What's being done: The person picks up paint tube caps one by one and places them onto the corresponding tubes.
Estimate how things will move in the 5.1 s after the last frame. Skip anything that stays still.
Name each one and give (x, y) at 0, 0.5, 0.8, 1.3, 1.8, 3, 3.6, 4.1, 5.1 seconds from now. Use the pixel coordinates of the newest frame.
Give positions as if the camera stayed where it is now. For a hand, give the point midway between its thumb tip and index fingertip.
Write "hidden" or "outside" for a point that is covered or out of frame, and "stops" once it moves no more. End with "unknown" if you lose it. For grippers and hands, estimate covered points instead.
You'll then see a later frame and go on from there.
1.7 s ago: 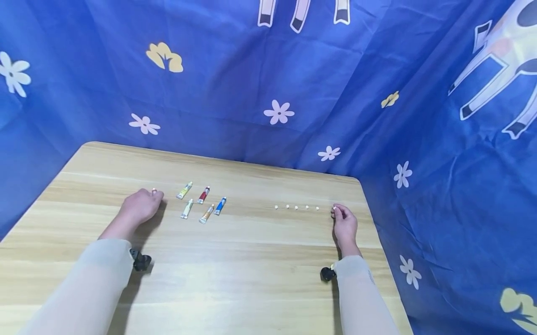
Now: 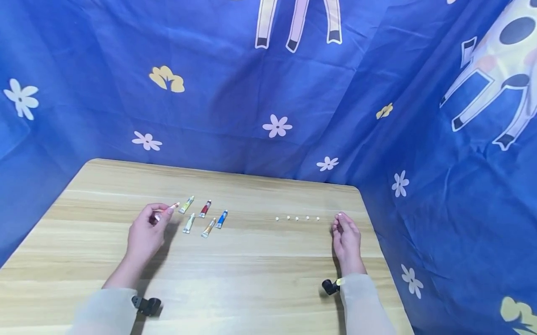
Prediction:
orange-red paint tube: (167, 210) (193, 220) (207, 223) (226, 233) (234, 239) (233, 242) (232, 243) (232, 242) (236, 245)
small white cap: (339, 215) (322, 211) (306, 211) (278, 224) (253, 235) (248, 240) stops
left hand: (154, 210) (176, 219) (190, 224) (209, 238) (217, 242) (216, 245) (214, 245) (215, 245) (220, 248)
right hand: (326, 214) (308, 211) (293, 213) (263, 226) (239, 236) (234, 241) stops

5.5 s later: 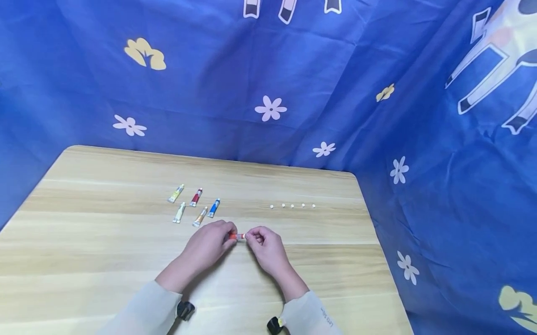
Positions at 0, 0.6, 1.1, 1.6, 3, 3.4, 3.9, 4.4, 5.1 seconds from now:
orange-red paint tube: (236, 236) (238, 217) (236, 212) stops
white paint tube: (180, 213) (180, 213) (180, 213) (180, 213) (180, 213) (180, 213) (178, 214) (178, 215) (169, 217)
small white cap: (245, 236) (244, 215) (244, 211) stops
small white cap: (314, 206) (314, 206) (314, 206) (314, 206) (314, 206) (314, 206) (314, 207) (315, 207) (326, 207)
left hand: (220, 240) (219, 220) (219, 215) (218, 213) (163, 226) (163, 223) (162, 220) (157, 221) (148, 222)
right hand: (231, 237) (263, 223) (301, 206) (303, 204) (299, 208) (299, 208) (300, 207) (302, 207) (312, 206)

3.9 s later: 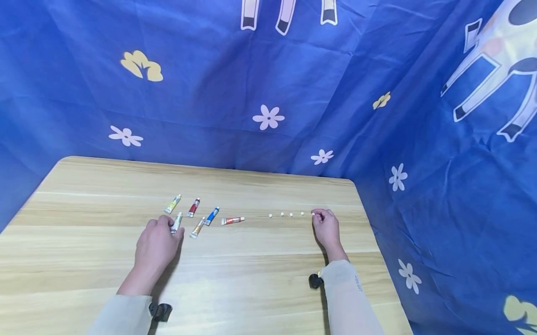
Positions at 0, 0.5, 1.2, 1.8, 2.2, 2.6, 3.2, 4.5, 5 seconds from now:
white paint tube: (176, 223) (176, 224) (166, 226) (171, 231) (177, 232) (188, 231) (205, 232) (225, 240) (228, 242)
small white cap: (313, 214) (314, 213) (325, 213) (336, 219) (331, 217) (312, 218) (272, 230) (239, 237) (242, 242)
left hand: (160, 230) (154, 231) (145, 231) (152, 235) (158, 235) (170, 236) (185, 235) (206, 243) (209, 245)
right hand: (299, 215) (301, 214) (312, 213) (321, 216) (315, 215) (297, 215) (256, 230) (223, 238) (227, 243)

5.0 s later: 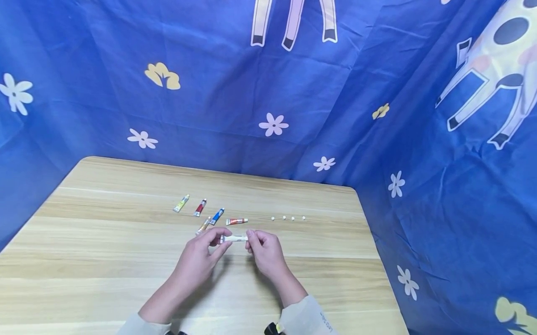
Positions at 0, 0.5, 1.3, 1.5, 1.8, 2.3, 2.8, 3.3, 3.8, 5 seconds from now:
left hand: (216, 241) (215, 239) (215, 241) (215, 240) (216, 241) (219, 244) (220, 241) (218, 236) (218, 233) (210, 229)
right hand: (232, 241) (231, 238) (232, 237) (230, 239) (230, 239) (231, 242) (238, 238) (272, 220) (301, 215) (291, 217)

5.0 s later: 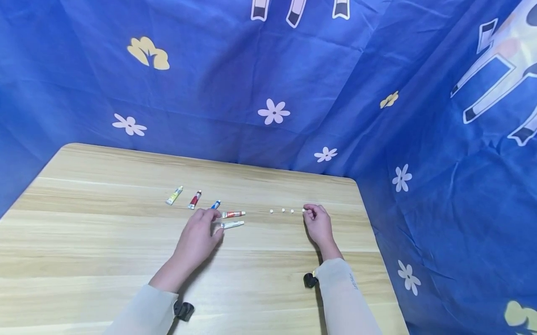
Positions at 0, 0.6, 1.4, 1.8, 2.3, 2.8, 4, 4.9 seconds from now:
ochre paint tube: (198, 221) (198, 221) (198, 219) (198, 217) (199, 218) (196, 218) (214, 227) (218, 231)
small white cap: (304, 210) (304, 210) (304, 210) (304, 210) (308, 209) (315, 209) (313, 214) (277, 219)
left hand: (205, 224) (178, 226) (181, 224) (178, 225) (178, 227) (177, 226) (194, 235) (202, 233)
right hand: (290, 211) (289, 212) (289, 212) (290, 211) (294, 209) (301, 209) (294, 211) (261, 216)

